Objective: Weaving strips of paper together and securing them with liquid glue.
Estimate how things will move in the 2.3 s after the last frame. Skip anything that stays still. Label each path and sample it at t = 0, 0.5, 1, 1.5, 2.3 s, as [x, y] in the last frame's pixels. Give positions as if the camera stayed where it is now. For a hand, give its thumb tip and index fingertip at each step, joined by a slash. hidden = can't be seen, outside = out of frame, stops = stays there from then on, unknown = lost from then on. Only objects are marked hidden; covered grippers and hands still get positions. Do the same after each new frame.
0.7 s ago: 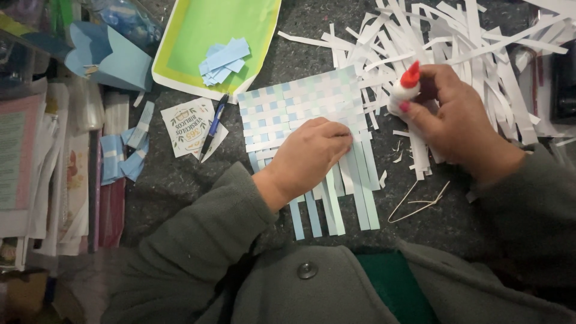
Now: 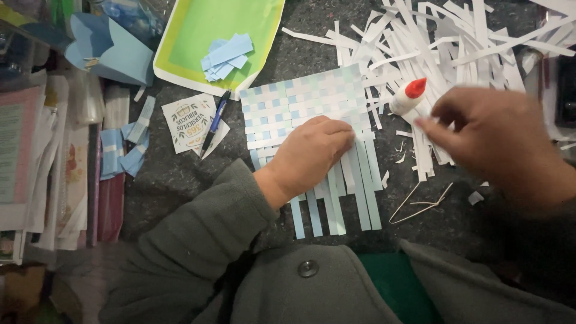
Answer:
left hand: [344, 151]/[348, 147] [328, 154]/[336, 131] [332, 155]/[335, 141] stops
right hand: [425, 122]/[445, 117] [381, 157]/[382, 145] [383, 151]/[379, 143] stops

